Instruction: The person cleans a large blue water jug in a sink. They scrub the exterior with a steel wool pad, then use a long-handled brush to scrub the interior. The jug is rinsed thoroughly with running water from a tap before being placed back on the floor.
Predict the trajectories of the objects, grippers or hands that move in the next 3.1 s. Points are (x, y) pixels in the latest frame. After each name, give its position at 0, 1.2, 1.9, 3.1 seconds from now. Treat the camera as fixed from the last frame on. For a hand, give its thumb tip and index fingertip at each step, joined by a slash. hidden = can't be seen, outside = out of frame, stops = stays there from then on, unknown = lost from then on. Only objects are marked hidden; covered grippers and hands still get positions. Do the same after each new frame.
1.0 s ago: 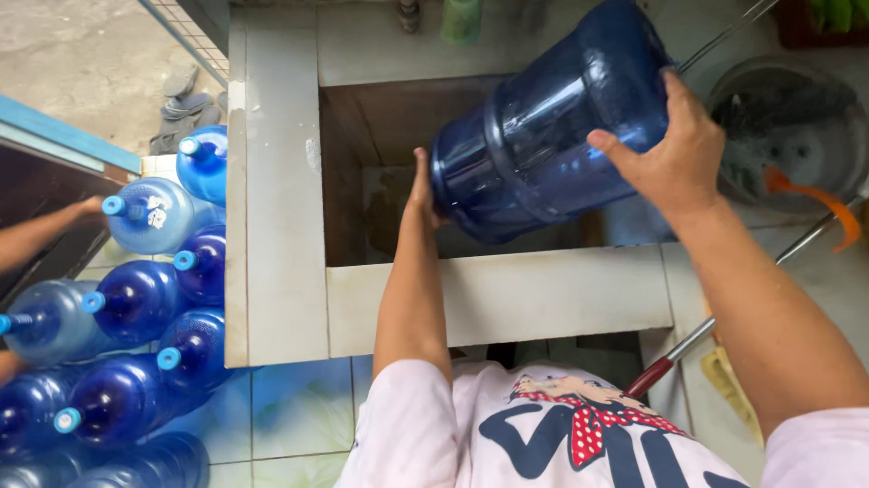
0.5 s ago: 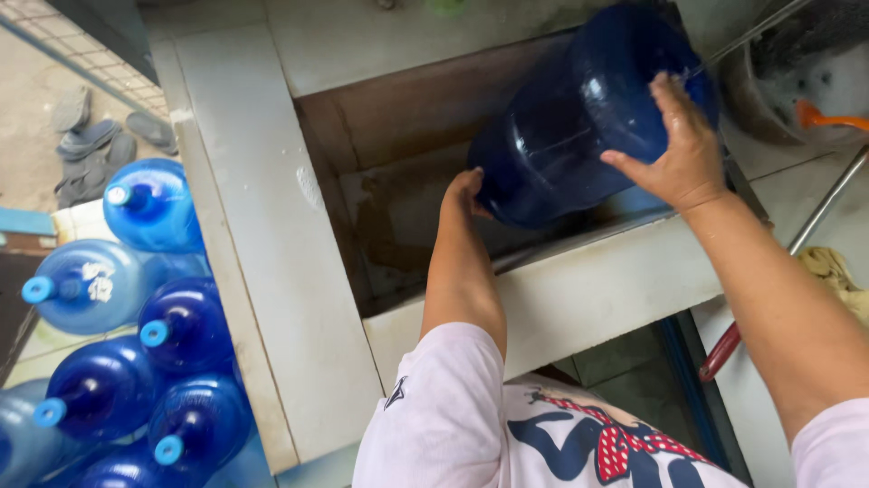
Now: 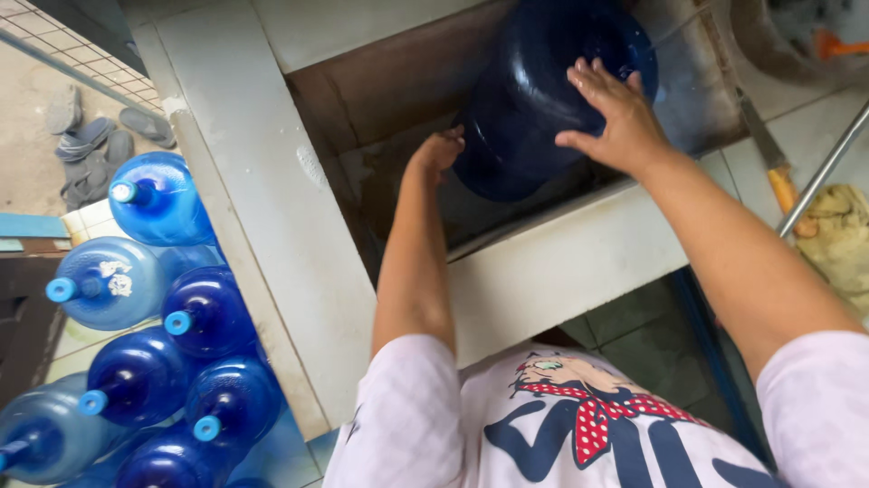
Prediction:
large blue water jug: (554, 92) (503, 129) (498, 116) (510, 120)
left hand: (462, 143)/(458, 131) (471, 135)/(461, 96) (477, 129)/(468, 91) (475, 118)/(470, 74)
right hand: (554, 144)/(565, 69) (473, 192)/(493, 111) (481, 163)/(490, 100) (473, 177)/(490, 87)

